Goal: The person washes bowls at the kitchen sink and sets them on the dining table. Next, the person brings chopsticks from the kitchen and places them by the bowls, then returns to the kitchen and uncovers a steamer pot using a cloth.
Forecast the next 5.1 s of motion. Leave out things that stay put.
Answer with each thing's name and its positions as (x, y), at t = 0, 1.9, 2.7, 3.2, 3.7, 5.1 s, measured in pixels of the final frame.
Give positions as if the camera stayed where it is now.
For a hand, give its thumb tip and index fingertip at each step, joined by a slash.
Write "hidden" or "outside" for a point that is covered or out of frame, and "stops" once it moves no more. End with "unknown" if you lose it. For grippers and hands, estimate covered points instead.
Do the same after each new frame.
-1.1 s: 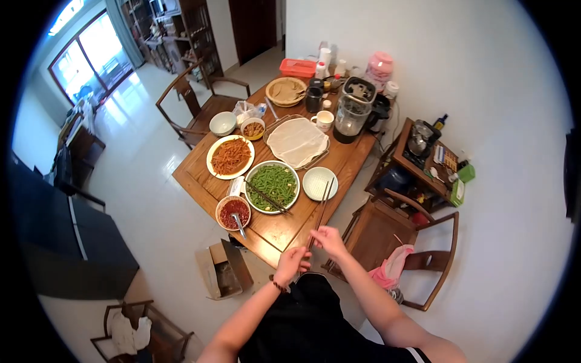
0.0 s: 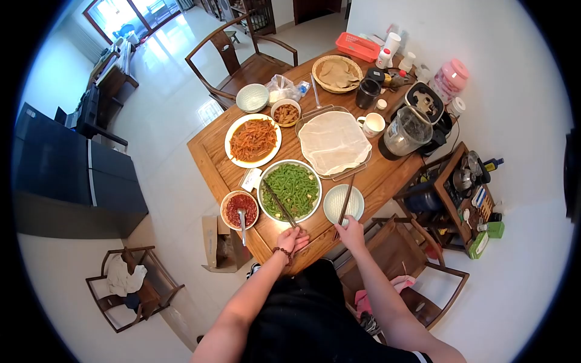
dark pair of chopsticks: (280, 204) (252, 103) (249, 100) (248, 103) (248, 103) hidden
left hand: (298, 228)/(302, 230) (255, 121)/(254, 124) (243, 118)/(241, 122) (204, 182)/(206, 186) (209, 296)/(206, 296) outside/(231, 362)
right hand: (338, 225)/(346, 217) (297, 232)/(310, 233) (297, 240)/(311, 242) (295, 271)/(304, 269) (266, 329)/(271, 330) outside

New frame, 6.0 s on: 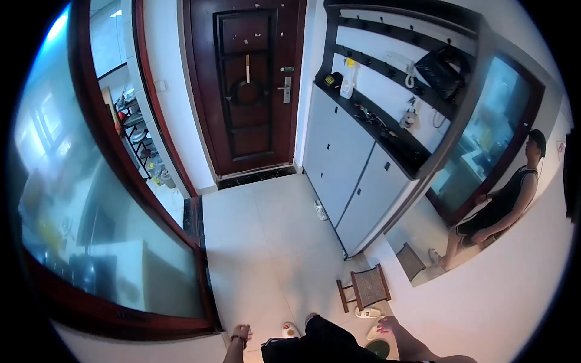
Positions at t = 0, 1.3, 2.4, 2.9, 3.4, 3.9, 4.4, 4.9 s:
metal skimmer with wooden handle: hidden (67, 229) (67, 229) (67, 229) (67, 229) (68, 228) (64, 207) (71, 212)
left hand: (250, 326)/(250, 328) (170, 165)/(171, 168) (97, 180)/(98, 182) (82, 193)/(84, 194) (70, 218)/(71, 220) (69, 228)/(69, 231) (69, 196)/(70, 199) (77, 194)/(78, 197)
right hand: (376, 323)/(377, 323) (166, 83)/(153, 96) (82, 110)/(82, 112) (62, 130)/(62, 131) (82, 175)/(82, 175) (84, 178)/(84, 178) (68, 194)/(68, 197) (74, 199)/(74, 202)

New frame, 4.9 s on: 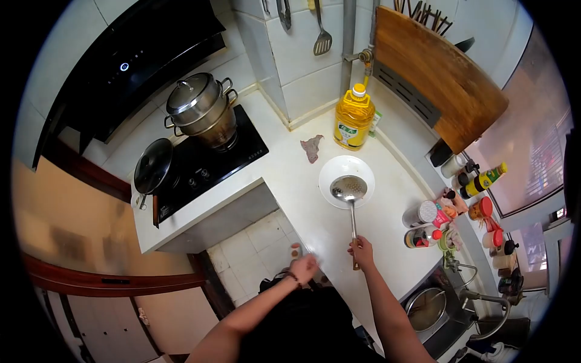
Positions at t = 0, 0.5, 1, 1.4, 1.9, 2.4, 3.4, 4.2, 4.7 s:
small gray cloth: (311, 147) (311, 147) (311, 147) (311, 147) (311, 152) (243, 187) (242, 173) (206, 136) (169, 77)
left hand: (319, 265)/(315, 260) (296, 267)/(294, 267) (303, 240)/(300, 241) (308, 165)/(300, 164) (304, 153)/(304, 151) (221, 186)/(226, 177) (229, 165)/(233, 159) (196, 139)/(206, 137) (153, 139)/(158, 137)
right hand: (350, 243)/(353, 237) (365, 250)/(366, 244) (378, 283)/(383, 278) (373, 283)/(374, 282) (333, 243)/(335, 242) (254, 182)/(254, 178) (257, 176)/(276, 160) (205, 137)/(208, 133) (166, 78)/(168, 73)

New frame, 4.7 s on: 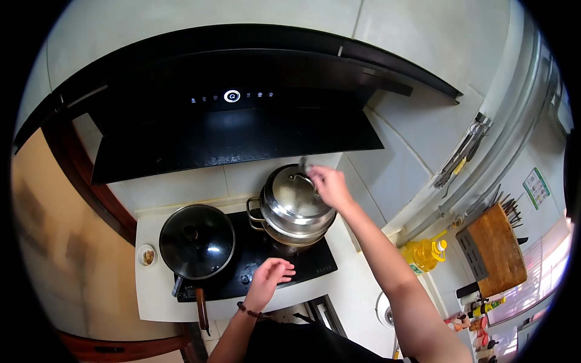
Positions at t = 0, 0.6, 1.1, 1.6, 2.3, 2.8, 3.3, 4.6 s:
small gray cloth: (305, 168) (299, 176) (361, 179) (394, 208) (394, 216) (350, 177) (357, 176) (307, 169)
domed steel steamer lid: (299, 195) (299, 196) (347, 206) (375, 231) (371, 237) (332, 205) (347, 202) (304, 194)
left hand: (283, 266)/(288, 264) (259, 270)/(264, 269) (262, 268)/(268, 267) (278, 270)/(281, 272) (275, 274)/(277, 276) (273, 275)/(275, 276) (256, 279)/(259, 280) (259, 284)/(262, 284)
right hand: (315, 177)/(315, 169) (305, 182)/(309, 176) (364, 184)/(369, 178) (396, 211)/(402, 206) (395, 218)/(401, 213) (356, 180)/(360, 173) (362, 178)/(366, 172) (312, 171)/(315, 165)

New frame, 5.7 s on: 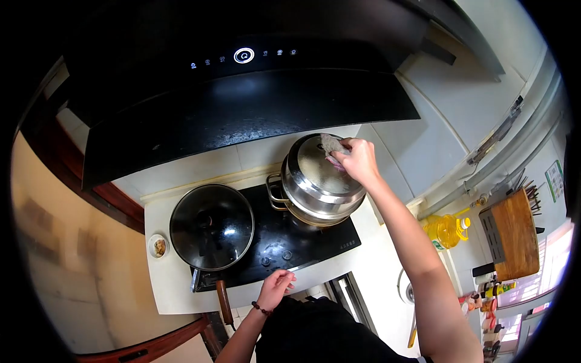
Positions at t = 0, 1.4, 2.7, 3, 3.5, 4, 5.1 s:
small gray cloth: (332, 149) (333, 154) (383, 293) (392, 298) (393, 302) (401, 309) (407, 360)
black stove knob: (287, 256) (287, 256) (291, 254) (299, 255) (309, 263) (309, 263) hidden
left hand: (290, 275)/(293, 276) (290, 275)/(293, 275) (297, 256)/(286, 252) (301, 260)/(289, 259) (389, 297)/(386, 299) (390, 307)/(388, 305) (411, 348)/(409, 349)
right hand: (337, 151)/(344, 142) (334, 151)/(341, 147) (388, 289)/(385, 292) (397, 296)/(394, 298) (403, 302)/(398, 299) (410, 315)/(408, 312) (416, 362)/outside

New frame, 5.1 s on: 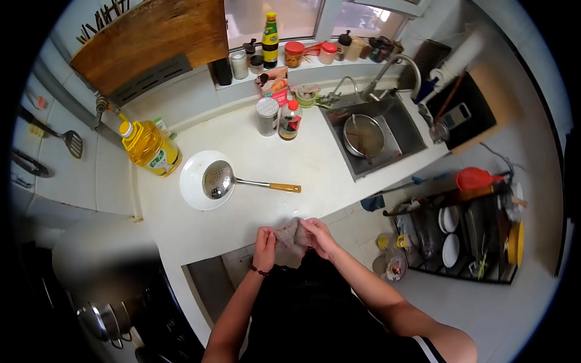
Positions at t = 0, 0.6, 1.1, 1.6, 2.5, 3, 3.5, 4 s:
small gray cloth: (290, 240) (315, 204) (314, 194) (315, 194) (320, 185) (327, 179) (317, 184) (323, 172)
left hand: (272, 232)/(274, 233) (294, 203)/(290, 202) (305, 200)/(297, 204) (293, 200)/(290, 203) (299, 192)/(291, 188) (335, 184)/(330, 175) (315, 204)/(308, 203) (279, 257)/(278, 257)
right hand: (303, 225)/(305, 228) (335, 198)/(332, 195) (328, 193)/(336, 192) (334, 184)/(336, 182) (338, 177)/(337, 177) (325, 174)/(325, 179) (323, 179)/(320, 175) (336, 178)/(335, 176)

